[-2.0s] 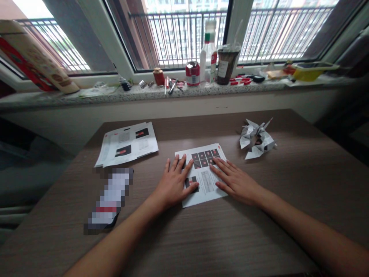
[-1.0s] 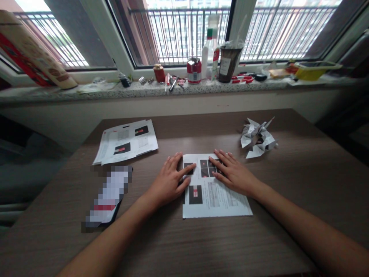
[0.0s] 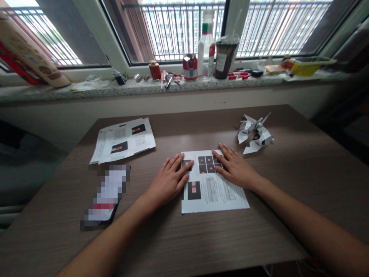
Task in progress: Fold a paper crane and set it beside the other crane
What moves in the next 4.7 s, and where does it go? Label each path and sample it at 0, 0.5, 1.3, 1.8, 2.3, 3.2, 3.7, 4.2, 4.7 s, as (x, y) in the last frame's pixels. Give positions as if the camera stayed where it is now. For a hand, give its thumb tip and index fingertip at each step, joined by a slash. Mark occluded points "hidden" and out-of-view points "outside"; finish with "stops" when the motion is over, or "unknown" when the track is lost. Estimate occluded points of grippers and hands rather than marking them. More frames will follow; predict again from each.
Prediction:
printed square sheet of paper: (210, 179) (206, 177) (197, 170) (197, 170) (197, 169) (193, 165) stops
left hand: (188, 176)/(194, 163) (184, 172)/(190, 160) (197, 190)/(199, 166) (197, 190)/(199, 166) (198, 190)/(201, 168) (193, 180)/(195, 167) (196, 195)/(197, 168) (194, 193)/(201, 171) (191, 194)/(198, 178)
right hand: (215, 168)/(212, 150) (217, 170)/(211, 152) (213, 177)/(208, 155) (213, 178)/(207, 157) (211, 186)/(203, 167) (215, 183)/(205, 169) (219, 184)/(209, 174) (219, 183)/(209, 174) (220, 171)/(215, 170)

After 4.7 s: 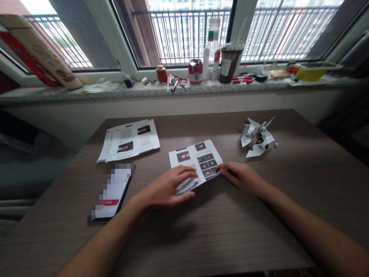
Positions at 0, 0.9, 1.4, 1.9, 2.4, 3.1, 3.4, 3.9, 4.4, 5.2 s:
printed square sheet of paper: (196, 165) (201, 165) (201, 169) (202, 171) (202, 171) (201, 175) (200, 175) (198, 177) (203, 176) (206, 206)
left hand: (194, 195)/(201, 179) (186, 169)/(188, 167) (187, 172)/(191, 163) (185, 173)/(196, 169) (186, 172)/(197, 168) (192, 176)/(192, 164) (191, 175)/(191, 164) (189, 171)/(188, 167) (194, 173)/(192, 171) (203, 167)/(202, 170)
right hand: (222, 173)/(217, 172) (220, 162)/(219, 156) (218, 167)/(217, 157) (218, 170)/(213, 157) (217, 167)/(214, 158) (216, 171)/(214, 157) (217, 170)/(215, 156) (222, 160)/(218, 156) (223, 158)/(220, 154) (214, 170)/(215, 170)

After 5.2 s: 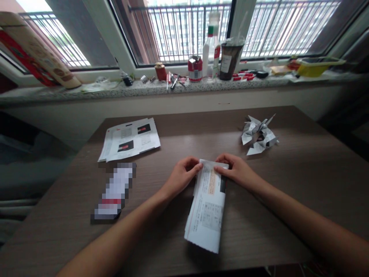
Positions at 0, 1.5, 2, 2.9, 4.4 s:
left hand: (204, 166)/(203, 168) (199, 161)/(198, 165) (199, 162)/(197, 166) (197, 159)/(196, 164) (196, 160)/(194, 162)
right hand: (215, 168)/(216, 167) (217, 160)/(216, 162) stops

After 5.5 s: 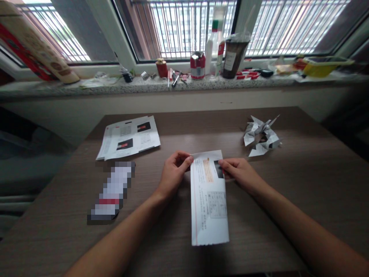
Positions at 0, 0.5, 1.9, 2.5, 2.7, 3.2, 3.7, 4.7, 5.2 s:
printed square sheet of paper: (208, 196) (208, 194) (205, 181) (199, 181) (200, 177) (198, 175) (198, 173) (200, 185) (201, 185)
left hand: (194, 158)/(191, 160) (192, 157)/(190, 158) (186, 152)/(182, 154) (182, 150)/(179, 151) (181, 149)/(178, 151) (177, 148)/(174, 149) (177, 149)/(174, 150) (184, 157)/(184, 155) (186, 157)/(186, 156)
right hand: (217, 162)/(220, 173) (216, 165)/(216, 174) (214, 173)/(213, 181) (212, 179)/(210, 184) (211, 175)/(211, 181) (211, 178)/(209, 184) (211, 184)/(213, 188) (209, 174)/(203, 159) (209, 174)/(203, 159)

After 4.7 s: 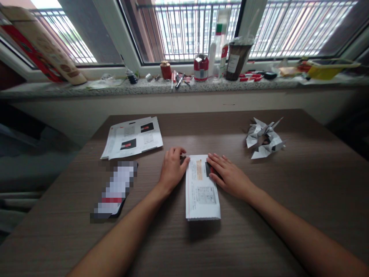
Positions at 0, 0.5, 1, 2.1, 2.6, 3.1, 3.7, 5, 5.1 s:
left hand: (187, 158)/(187, 156) (188, 158)/(188, 157) (194, 172)/(194, 162) (195, 176)/(199, 162) (196, 176)/(202, 162) (196, 176)/(203, 162) (199, 175)/(204, 163) stops
right hand: (211, 175)/(205, 160) (211, 175)/(205, 160) (212, 176)/(205, 161) (215, 164)/(209, 159) (212, 157)/(210, 157) (212, 153)/(212, 156) (213, 162)/(217, 162) (224, 210)/(226, 208) (225, 214)/(228, 210)

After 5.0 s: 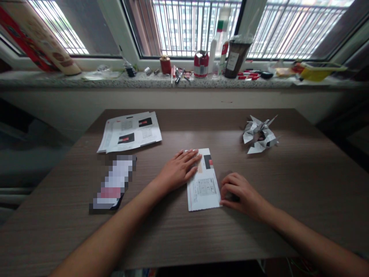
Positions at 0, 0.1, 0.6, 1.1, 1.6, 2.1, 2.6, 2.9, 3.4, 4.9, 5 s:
printed square sheet of paper: (202, 179) (203, 179) (203, 180) (204, 174) (202, 169) (202, 166) (208, 167) (205, 166) stops
left hand: (197, 169)/(202, 156) (197, 169)/(202, 157) (197, 169)/(202, 157) (206, 186)/(208, 178) (201, 198)/(208, 183) (193, 185)/(197, 184) (186, 157)/(190, 159) (186, 153)/(188, 154) (192, 164)/(199, 160) (198, 176)/(205, 162) (198, 176)/(206, 162)
right hand: (221, 201)/(223, 199) (222, 205)/(224, 201) (225, 211)/(214, 188) (221, 207)/(211, 186) (227, 182)/(219, 172) (229, 179)/(221, 170) (233, 157)/(232, 154) (225, 153)/(223, 153) (220, 156)/(218, 152) (221, 163)/(217, 146) (218, 163)/(214, 145)

